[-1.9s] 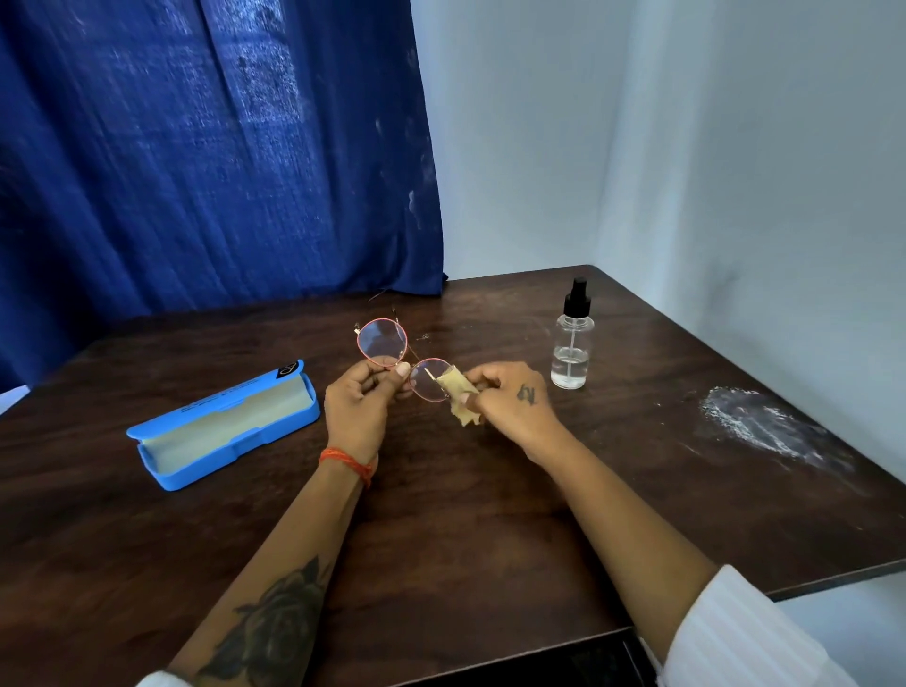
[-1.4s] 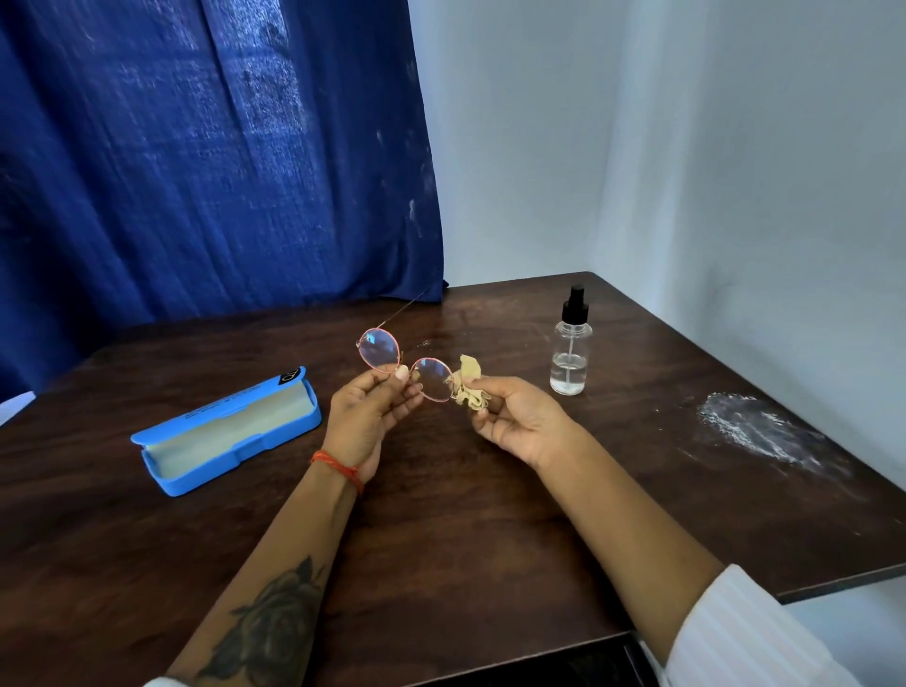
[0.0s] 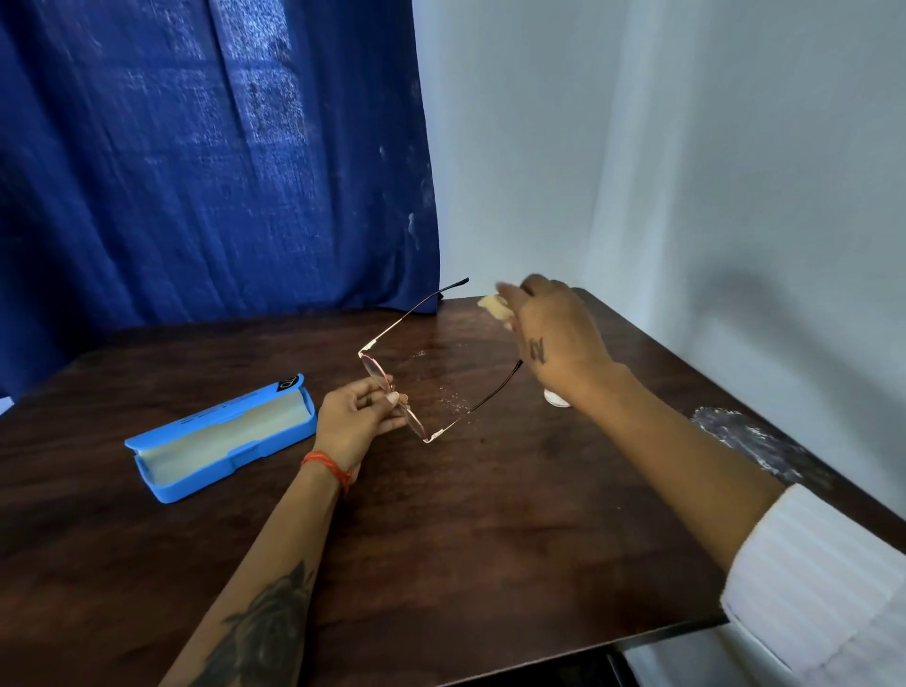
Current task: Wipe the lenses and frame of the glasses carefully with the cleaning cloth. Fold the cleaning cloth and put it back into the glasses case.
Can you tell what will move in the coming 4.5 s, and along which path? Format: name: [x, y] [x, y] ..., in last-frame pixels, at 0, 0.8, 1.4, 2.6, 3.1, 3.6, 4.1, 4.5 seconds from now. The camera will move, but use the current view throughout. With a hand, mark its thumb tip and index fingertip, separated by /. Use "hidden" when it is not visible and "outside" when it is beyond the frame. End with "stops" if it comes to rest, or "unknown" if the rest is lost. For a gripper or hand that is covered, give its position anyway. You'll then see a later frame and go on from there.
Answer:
round metal-framed glasses: [401, 392] [405, 393] [397, 390] [438, 400] [450, 393] [457, 398] [456, 406] [441, 413]
yellow cleaning cloth: [494, 306] [460, 299] [472, 454] [471, 450] [471, 450] [471, 450] [471, 450] [469, 458]
left hand: [396, 396]/[395, 379] [398, 397]/[401, 384] [387, 390]/[387, 377] [386, 368]/[399, 362] [411, 402]/[415, 391] [403, 429]/[412, 425] [411, 438]/[425, 427] [451, 438]/[442, 395]
right hand: [522, 323]/[501, 285] [494, 301]/[470, 284] [485, 460]/[465, 444] [481, 400]/[468, 397] [489, 383]/[474, 375] [496, 409]/[498, 411] [491, 414]/[479, 409] [460, 430]/[453, 431]

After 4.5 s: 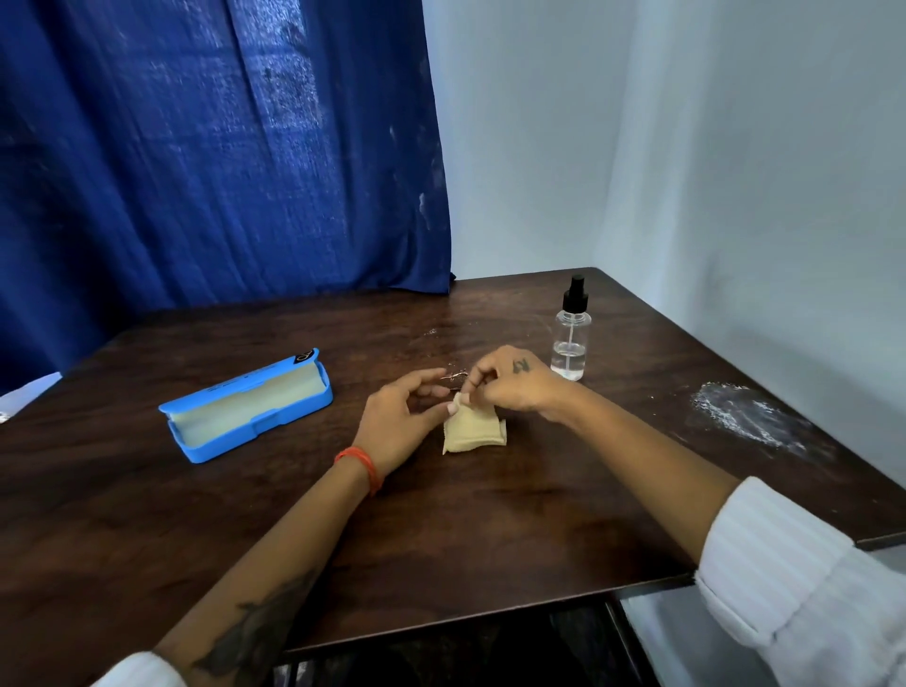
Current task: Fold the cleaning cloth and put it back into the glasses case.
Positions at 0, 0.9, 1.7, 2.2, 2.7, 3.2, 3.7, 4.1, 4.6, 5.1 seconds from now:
round metal-framed glasses: [454, 377] [454, 377] [454, 377] [454, 377] [454, 377] [454, 377] [454, 377] [454, 377] [454, 377] [426, 384]
yellow cleaning cloth: [473, 426] [430, 432] [419, 462] [426, 458] [380, 449] [256, 402] [249, 406] [247, 401] [254, 395] [230, 406]
left hand: [455, 407]/[448, 367] [385, 469]/[386, 456] [355, 476]/[365, 464] [370, 464]/[370, 433] [326, 458]/[322, 450] [193, 419]/[175, 408] [199, 411]/[164, 387] [205, 406]/[187, 388] [185, 387]/[186, 393] [207, 395]/[185, 367]
right hand: [465, 400]/[458, 401] [476, 381]/[470, 370] [492, 459]/[490, 448] [477, 431]/[472, 405] [436, 443]/[437, 433] [325, 381]/[326, 369] [312, 377]/[316, 376] [227, 446]/[240, 415] [210, 467]/[208, 432] [436, 400]/[421, 378]

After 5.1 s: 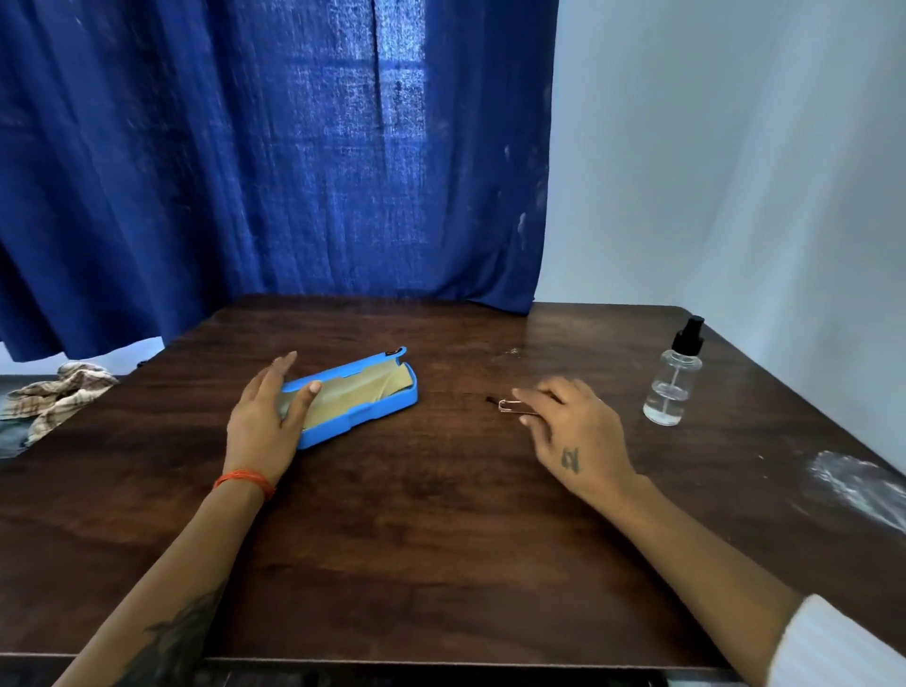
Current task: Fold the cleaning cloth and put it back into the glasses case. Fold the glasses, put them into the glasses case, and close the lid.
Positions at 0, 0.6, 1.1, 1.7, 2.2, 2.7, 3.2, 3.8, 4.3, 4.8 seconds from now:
round metal-framed glasses: [527, 407] [537, 399] [533, 389] [346, 393] [380, 386] [385, 389] [391, 482] [397, 464] [361, 382] [354, 403]
left hand: [311, 383]/[293, 354] [315, 386]/[302, 355] [316, 385]/[301, 353] [301, 377]/[294, 355] [305, 378]/[300, 358] [305, 379]/[302, 360] [308, 380]/[303, 364] [308, 380]/[304, 365] [309, 377]/[311, 376] [284, 366]/[293, 380]
right hand: [529, 424]/[518, 399] [548, 413]/[542, 402] [569, 426]/[561, 410] [370, 404]/[366, 400] [393, 390]/[387, 399] [396, 376]/[397, 375] [374, 429]/[367, 431] [383, 455]/[404, 453] [377, 369]/[368, 376] [365, 383]/[348, 390]

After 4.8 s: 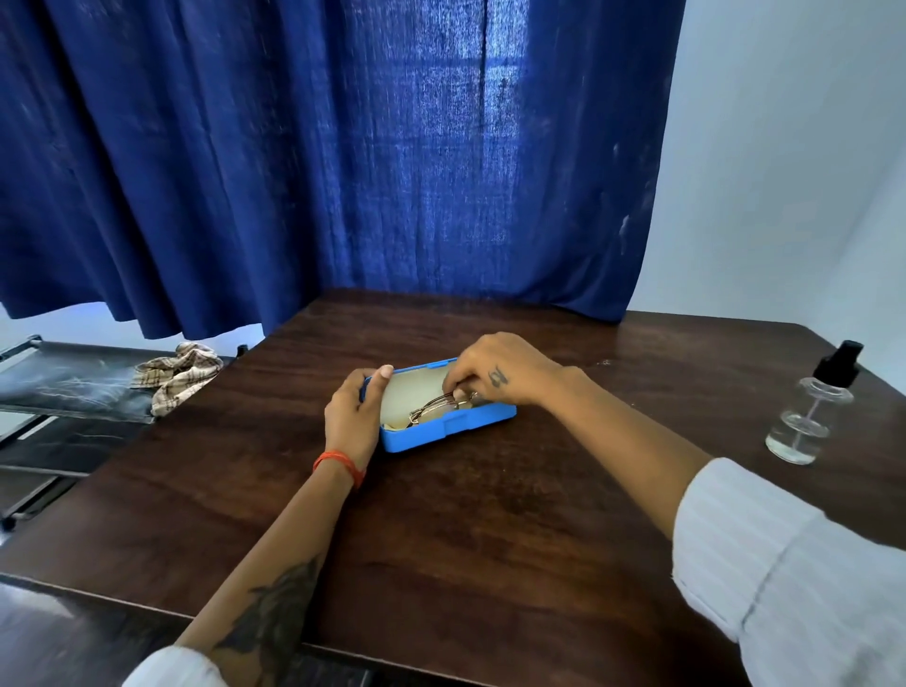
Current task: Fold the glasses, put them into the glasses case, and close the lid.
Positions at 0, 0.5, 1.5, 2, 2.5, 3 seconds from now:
blue glasses case: [442, 405] [446, 411] [454, 414] [467, 414] [471, 413] [599, 411]
left hand: [384, 363]/[391, 378] [391, 365]/[396, 371] [433, 401]/[435, 392] [444, 432]/[449, 395] [460, 438]/[456, 392] [576, 434]/[583, 386]
right hand: [460, 386]/[442, 391] [444, 399]/[435, 401] [483, 374]/[469, 358] [497, 424]/[492, 378] [503, 424]/[484, 375] [633, 434]/[625, 386]

